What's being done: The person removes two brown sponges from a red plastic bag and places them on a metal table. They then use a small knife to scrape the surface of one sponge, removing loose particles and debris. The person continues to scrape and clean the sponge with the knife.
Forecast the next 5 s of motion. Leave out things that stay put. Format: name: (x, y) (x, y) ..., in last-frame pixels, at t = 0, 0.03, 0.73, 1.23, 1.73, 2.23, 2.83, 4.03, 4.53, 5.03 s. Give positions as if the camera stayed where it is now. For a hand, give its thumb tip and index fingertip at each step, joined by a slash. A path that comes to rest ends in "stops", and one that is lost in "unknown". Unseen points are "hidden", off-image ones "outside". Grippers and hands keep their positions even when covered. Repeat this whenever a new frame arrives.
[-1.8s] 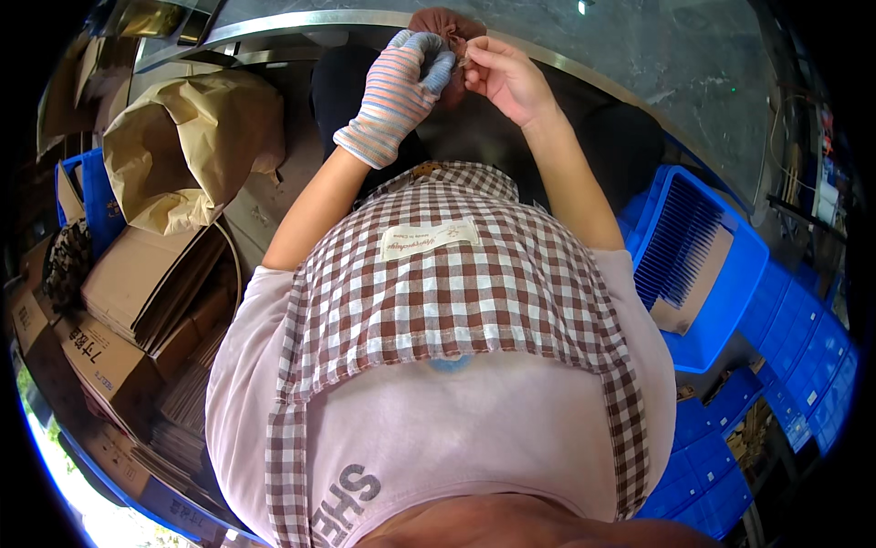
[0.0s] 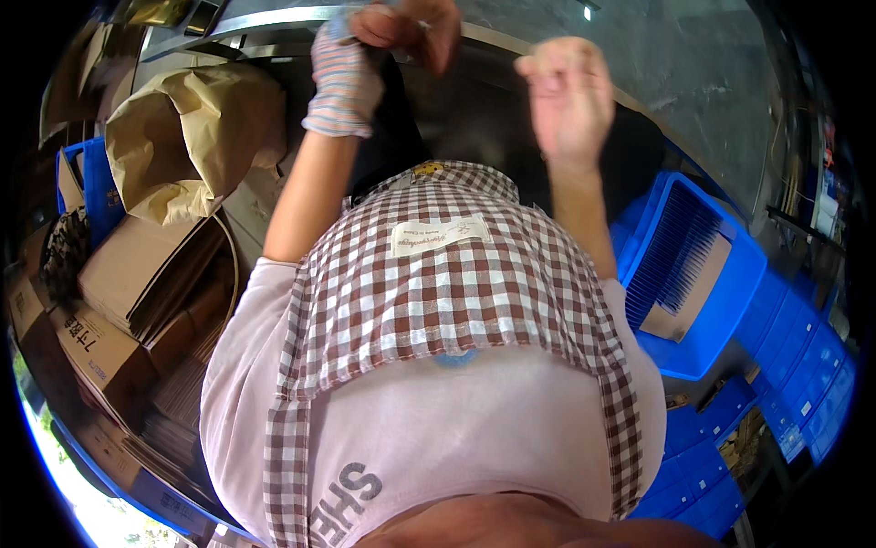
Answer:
reddish-brown cloth bundle: (408, 25) (398, 22) (375, 8) (427, 32) (447, 22) (455, 23) (461, 32) (454, 41) (473, 95) (496, 86)
strip of clear plastic tape: hidden hidden (429, 27) (488, 45) (498, 22) (463, 39) (491, 61) hidden (507, 58) (538, 57)
left hand: (349, 11)/(375, 14) (328, 12)/(357, 15) (401, 19)/(407, 36) outside (276, 7)/outside (432, 36)/(420, 36) (379, 7)/(380, 2) (455, 96)/(467, 76) (446, 83)/(457, 71) (462, 57)/(468, 64)
right hand: (566, 55)/(552, 52) (596, 58)/(582, 53) (418, 51)/(444, 54) (500, 31)/(515, 61) (512, 7)/(515, 33) (477, 33)/(489, 62) (535, 68)/(546, 98) (461, 50)/(484, 100) (503, 65)/(495, 92) (562, 55)/(554, 89)

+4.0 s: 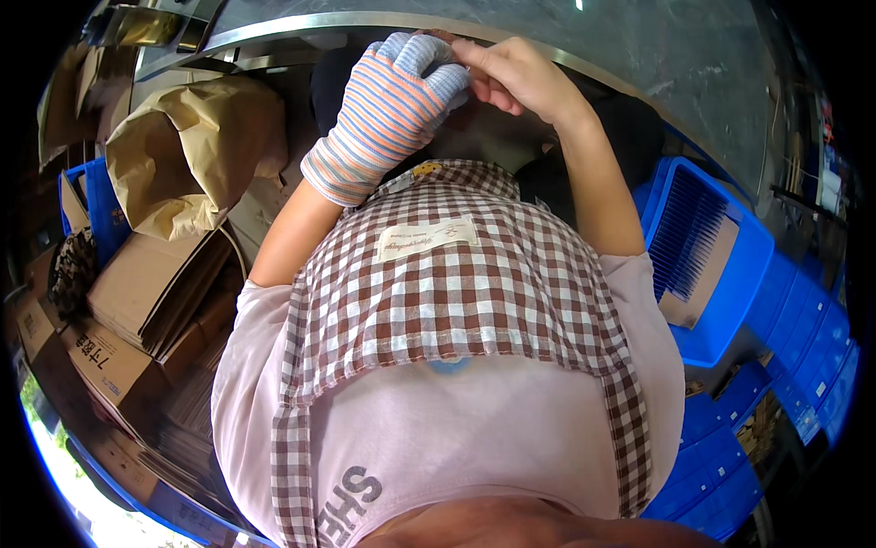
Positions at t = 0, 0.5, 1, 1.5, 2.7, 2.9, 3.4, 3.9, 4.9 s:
reddish-brown cloth bundle: (445, 38) (468, 91) (489, 81) (467, 77) (457, 46) (453, 40) (370, 16) (402, 40) (408, 33)
strip of clear plastic tape: hidden (498, 52) (529, 49) (505, 48) (519, 41) (532, 47) (566, 41) (487, 10) (443, 9)
left hand: (450, 94)/(461, 73) (440, 81)/(450, 69) (453, 54)/(459, 60) (444, 19)/(450, 14) (431, 28)/(428, 13) (374, 11)/(392, 3) (266, 14)/outside (343, 50)/(346, 25) (400, 94)/(392, 86)
right hand: (452, 47)/(480, 96) (495, 59)/(490, 87) (553, 44)/(548, 79) (530, 39)/(519, 76) (489, 53)/(505, 99) (517, 71)/(540, 114) (568, 42)/(556, 12) (461, 17)/(453, 21) (447, 22)/(449, 27)

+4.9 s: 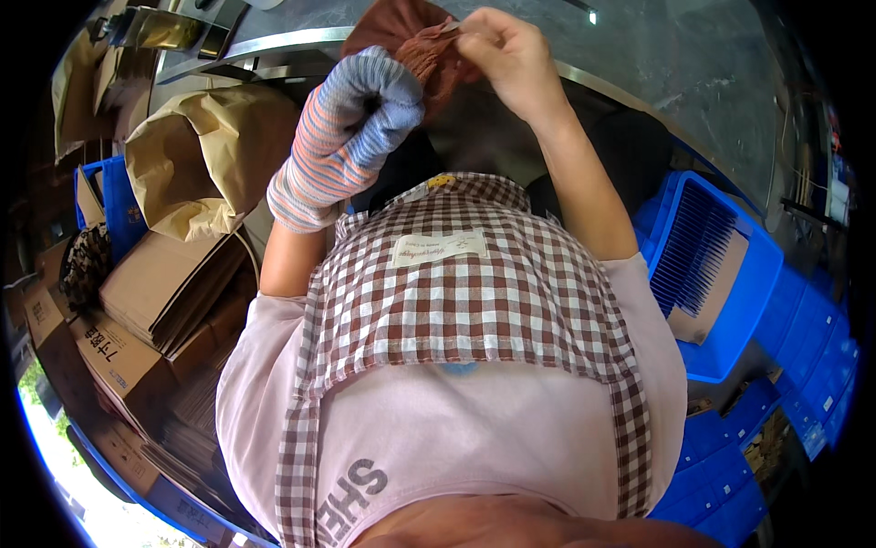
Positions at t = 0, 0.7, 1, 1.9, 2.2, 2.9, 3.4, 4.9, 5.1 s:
reddish-brown cloth bundle: (422, 49) (449, 42) (442, 41) (457, 75) (452, 84) (459, 70) (393, 67) (448, 49) (446, 74)
strip of clear plastic tape: (454, 26) (450, 45) (457, 43) (479, 39) (540, 48) (533, 59) (599, 79) (479, 39) (477, 37)
left hand: (413, 108)/(406, 100) (434, 57)/(417, 43) (433, 67)/(427, 45) (473, 92)/(460, 81) (423, 75)/(436, 71) (454, 81)/(445, 49) (341, 60)/(350, 32) (460, 74)/(420, 34) (455, 67)/(442, 46)
right hand: (459, 39)/(461, 43) (466, 50)/(453, 42) (455, 63)/(452, 54) (494, 34)/(483, 46) (555, 40)/(535, 49) (570, 32)/(553, 53) (664, 66)/(644, 39) (483, 22)/(484, 32) (485, 28)/(482, 31)

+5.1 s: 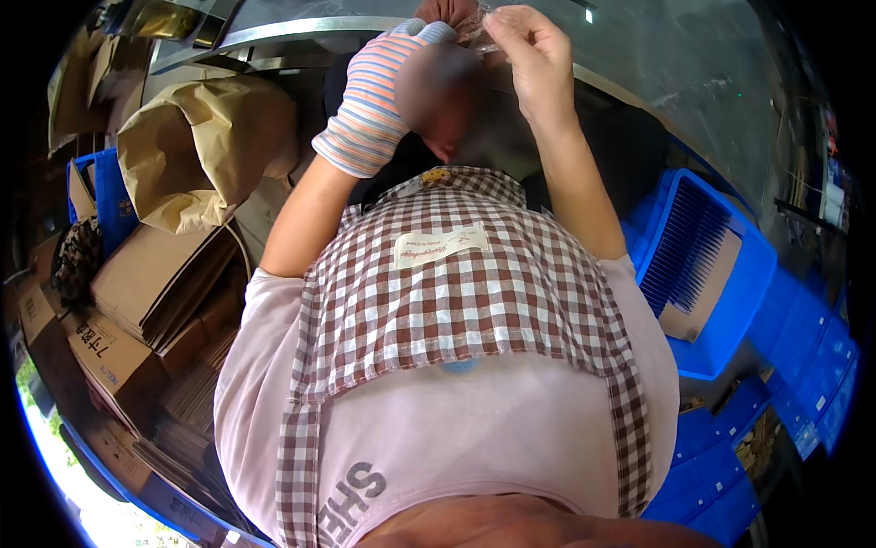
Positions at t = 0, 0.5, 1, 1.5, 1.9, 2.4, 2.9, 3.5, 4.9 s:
reddish-brown cloth bundle: (446, 66) (449, 58) outside outside outside outside outside outside outside
strip of clear plastic tape: (479, 30) (500, 16) (572, 34) (532, 54) (503, 53) (466, 79) hidden hidden hidden
left hand: (455, 59)/(443, 37) (395, 7)/(426, 0) outside outside (500, 68)/(491, 36) (465, 75)/(460, 60) (451, 101)/(464, 87) (397, 76)/(407, 61) outside
right hand: (487, 21)/(484, 24) (536, 15)/(530, 9) (580, 36)/(568, 15) (529, 57)/(521, 23) (482, 70)/(492, 36) (463, 106)/(466, 63) (494, 88)/(486, 86) (564, 94)/(576, 94) (585, 11)/(593, 4)

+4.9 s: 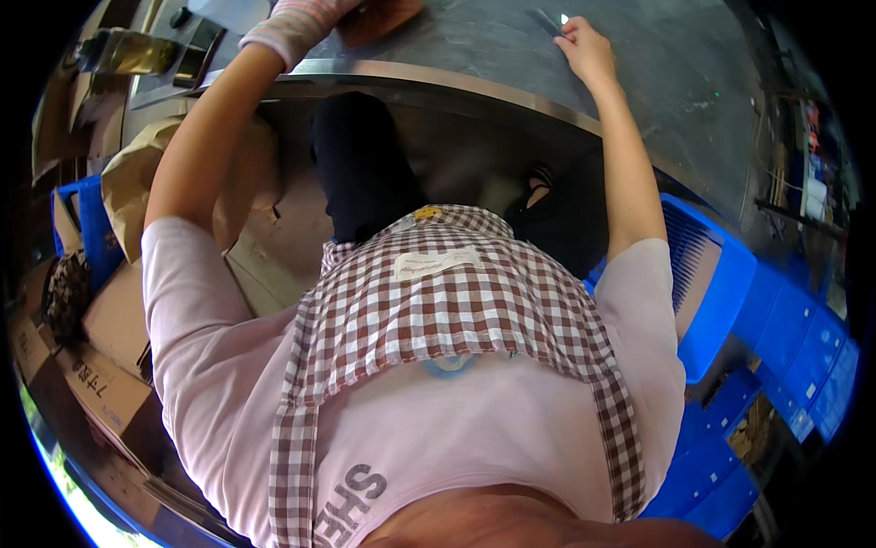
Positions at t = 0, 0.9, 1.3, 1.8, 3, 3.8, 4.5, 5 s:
reddish-brown cloth bundle: (379, 19) (422, 119) (418, 123) (433, 129) (443, 131) (435, 138) (438, 151) (399, 85)
small flat metal knife blade: (549, 23) (469, 54) (448, 64) (453, 72) (454, 88) (493, 105) (489, 117) (461, 68)
left hand: (347, 2)/outside (428, 93)/(438, 76) (411, 64)/(429, 57) (437, 90)/(453, 75) (436, 81)/(453, 79) (418, 70)/(433, 77) (436, 106)/(460, 99) (431, 57)/(423, 69)
right hand: (558, 37)/(567, 29) (466, 43)/(450, 43) (464, 54)/(463, 38) (469, 65)/(467, 52) (467, 72)/(475, 70) (507, 94)/(501, 87) (501, 107)/(501, 100) (472, 57)/(474, 53)

